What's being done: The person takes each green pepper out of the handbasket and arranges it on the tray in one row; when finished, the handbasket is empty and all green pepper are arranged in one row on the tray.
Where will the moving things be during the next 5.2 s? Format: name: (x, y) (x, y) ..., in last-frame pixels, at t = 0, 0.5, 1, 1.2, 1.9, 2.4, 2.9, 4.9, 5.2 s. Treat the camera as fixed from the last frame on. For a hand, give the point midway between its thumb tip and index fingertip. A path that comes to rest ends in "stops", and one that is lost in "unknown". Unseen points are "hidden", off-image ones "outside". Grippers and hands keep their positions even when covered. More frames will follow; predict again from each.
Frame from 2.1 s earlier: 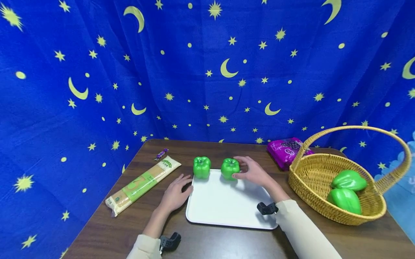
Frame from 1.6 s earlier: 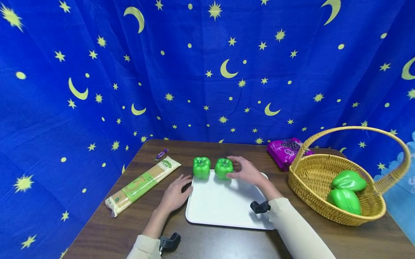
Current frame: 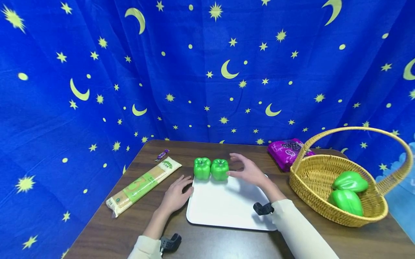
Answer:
green bell pepper: (350, 181) (350, 181) (350, 181) (350, 181) (350, 181) (350, 181) (350, 181) (330, 177) (328, 176)
right hand: (226, 164) (236, 159) (254, 157) (267, 156) (302, 159) (327, 148) (344, 157) (318, 166) (329, 163)

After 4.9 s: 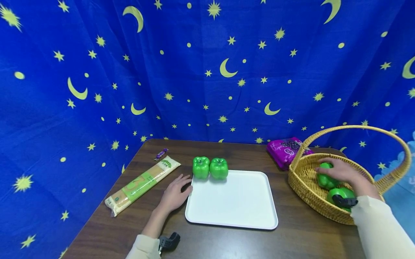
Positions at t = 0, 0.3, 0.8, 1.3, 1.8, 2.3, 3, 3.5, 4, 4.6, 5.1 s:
green bell pepper: (328, 176) (326, 175) (325, 174) (324, 172) (323, 170) (324, 169) (323, 166) (318, 171) (304, 175) (276, 178) (266, 184)
right hand: (316, 165) (328, 162) unknown

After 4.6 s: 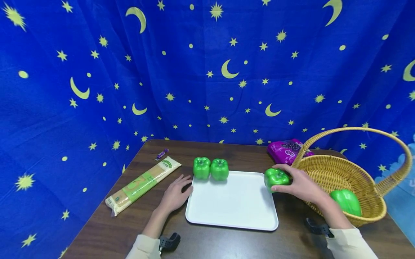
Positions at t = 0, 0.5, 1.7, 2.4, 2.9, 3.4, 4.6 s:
green bell pepper: (277, 179) (268, 185) (261, 181) (249, 170) (242, 169) (238, 170) (238, 170)
right hand: (271, 178) (261, 183) (262, 180) (251, 169) (244, 168) (240, 168) (261, 162)

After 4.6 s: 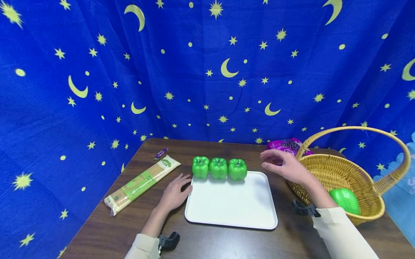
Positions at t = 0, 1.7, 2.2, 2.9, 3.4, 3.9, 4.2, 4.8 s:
green bell pepper: (346, 201) (343, 201) (335, 186) (337, 191) (337, 190) (332, 181) (332, 182) (337, 180)
right hand: (261, 161) (323, 191) (327, 168) (323, 175) (324, 179) (329, 170) stops

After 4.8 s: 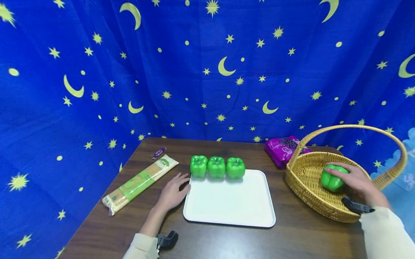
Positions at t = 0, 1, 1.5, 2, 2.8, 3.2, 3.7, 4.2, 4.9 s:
green bell pepper: (334, 178) (337, 172) (334, 172) (334, 173) (337, 169) (340, 168) (325, 168) (303, 168) (289, 170)
right hand: (328, 167) (335, 162) (331, 165) (330, 165) (335, 163) (337, 160) (322, 160) (300, 162) (284, 166)

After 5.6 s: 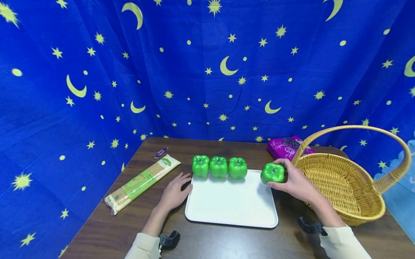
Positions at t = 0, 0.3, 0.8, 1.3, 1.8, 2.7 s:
green bell pepper: (273, 174) (268, 174) (265, 177) (265, 177) (261, 174) hidden

